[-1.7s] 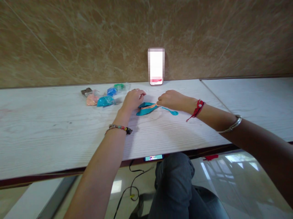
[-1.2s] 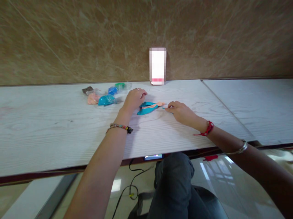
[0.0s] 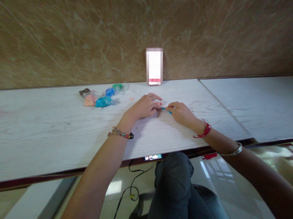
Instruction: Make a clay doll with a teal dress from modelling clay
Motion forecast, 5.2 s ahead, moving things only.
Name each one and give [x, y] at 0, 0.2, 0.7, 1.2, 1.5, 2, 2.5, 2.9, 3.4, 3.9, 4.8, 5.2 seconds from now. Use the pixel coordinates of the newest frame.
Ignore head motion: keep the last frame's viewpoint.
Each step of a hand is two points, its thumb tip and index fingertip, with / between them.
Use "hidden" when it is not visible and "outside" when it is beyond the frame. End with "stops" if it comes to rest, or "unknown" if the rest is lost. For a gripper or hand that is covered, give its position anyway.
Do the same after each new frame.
flattened teal clay strip: [168, 111] [167, 111] [170, 111] [171, 113] [171, 113] [171, 113] [171, 112] [171, 111] [173, 113] stops
left hand: [156, 108]/[163, 110] [155, 107]/[163, 108] [156, 110]/[164, 110] [157, 109]/[165, 109] [159, 111]/[167, 110] [160, 112]/[169, 111] [160, 111]/[169, 110] [160, 111]/[168, 111] [163, 114]/[171, 113] stops
right hand: [171, 111]/[164, 110] [172, 111]/[164, 112] [174, 112]/[164, 108] [176, 113]/[167, 112] [177, 113]/[167, 111] [180, 113]/[169, 112] [179, 113]/[167, 111] [184, 115]/[171, 113] [187, 116]/[174, 110] [186, 116]/[172, 113] [185, 114]/[172, 111] [185, 114]/[172, 111]

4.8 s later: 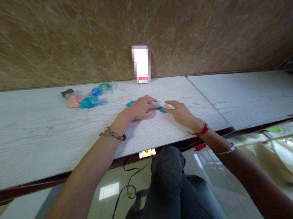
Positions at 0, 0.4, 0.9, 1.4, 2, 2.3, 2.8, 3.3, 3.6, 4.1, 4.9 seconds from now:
flattened teal clay strip: [162, 110] [163, 110] [161, 110] [161, 110] [161, 109] [161, 109] [161, 110] [161, 109] [161, 109] [163, 107] [149, 92]
left hand: [151, 110]/[160, 109] [152, 111]/[160, 111] [149, 109]/[157, 109] [150, 110]/[158, 109] [146, 105]/[152, 104] [146, 104]/[151, 103] [139, 97]/[142, 97] [140, 97]/[143, 97] [140, 98]/[142, 98] [142, 99]/[144, 98] [148, 96]/[148, 93]
right hand: [174, 111]/[161, 108] [174, 111]/[162, 108] [165, 112]/[159, 107] [169, 112]/[163, 107] [170, 116]/[161, 110] [170, 109]/[162, 103] [151, 106]/[151, 109] [153, 106]/[152, 107] [156, 105]/[155, 105] [162, 102]/[162, 102] [151, 79]/[154, 82]

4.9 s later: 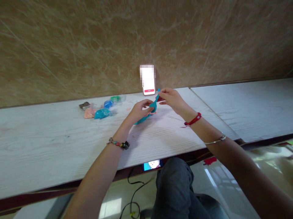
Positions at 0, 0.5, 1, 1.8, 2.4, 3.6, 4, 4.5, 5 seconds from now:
flattened teal clay strip: [154, 103] [141, 111] [138, 115] [137, 115] [138, 115] [138, 115] [138, 115] [142, 113] [139, 116]
left hand: [154, 108]/[154, 105] [139, 113]/[140, 111] [133, 117]/[136, 115] [132, 115]/[133, 113] [133, 114]/[133, 113] [131, 110]/[133, 109] [133, 112]/[135, 110] [140, 115]/[142, 112] [139, 113]/[140, 112]
right hand: [157, 92]/[159, 95] [148, 104]/[154, 102] [148, 112]/[147, 110] [149, 113]/[147, 113] [149, 112]/[147, 112] [153, 113]/[151, 116] [152, 115]/[147, 116] [150, 115]/[144, 117] [152, 111]/[145, 110]

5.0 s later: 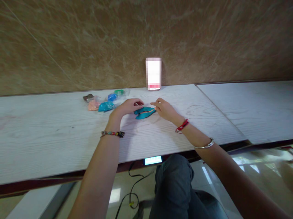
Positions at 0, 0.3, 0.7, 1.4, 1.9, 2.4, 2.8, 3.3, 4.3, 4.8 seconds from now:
left hand: [143, 107]/[144, 106] [142, 108]/[143, 107] [133, 102]/[136, 102] [103, 100]/[108, 102] [108, 107]/[109, 103] [109, 107]/[111, 103] [110, 106]/[113, 103] stops
right hand: [157, 107]/[149, 105] [159, 106]/[151, 104] [157, 107]/[149, 106] [129, 101]/[125, 102] [118, 101]/[113, 101] [114, 103]/[109, 103] [116, 105]/[113, 109] [111, 107]/[111, 108] [110, 105]/[116, 108] [111, 106]/[111, 109]

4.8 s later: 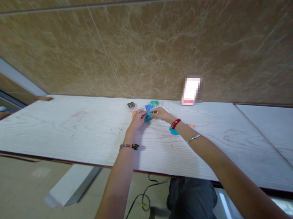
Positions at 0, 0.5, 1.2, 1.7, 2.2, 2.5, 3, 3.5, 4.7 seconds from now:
small teal clay lump: hidden hidden hidden hidden hidden [170, 99] [207, 114] [204, 130] hidden
left hand: [146, 115]/[149, 113] [146, 115]/[148, 117] [147, 116]/[147, 119] [148, 117]/[148, 114] [148, 117]/[146, 116] [147, 115]/[145, 114] [155, 114]/[157, 110] [189, 127]/[191, 126] [179, 116]/[182, 116]
right hand: [150, 115]/[149, 117] [151, 117]/[147, 116] [148, 116]/[148, 115] [149, 114]/[152, 117] [151, 113]/[154, 115] [166, 100]/[171, 103] [203, 117]/[207, 113] [203, 132]/[198, 127] [207, 131]/[199, 128]

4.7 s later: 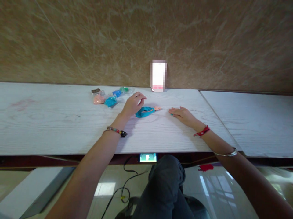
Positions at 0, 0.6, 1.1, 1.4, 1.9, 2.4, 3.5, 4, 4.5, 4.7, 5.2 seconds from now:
right hand: [172, 114]/[165, 112] [170, 115]/[163, 113] [175, 114]/[168, 111] [176, 114]/[169, 110] [174, 115]/[167, 112] [175, 116]/[168, 112] [174, 117]/[167, 113] [173, 114]/[170, 112] [173, 119]/[167, 112] [173, 121]/[167, 113] [173, 123]/[167, 114]

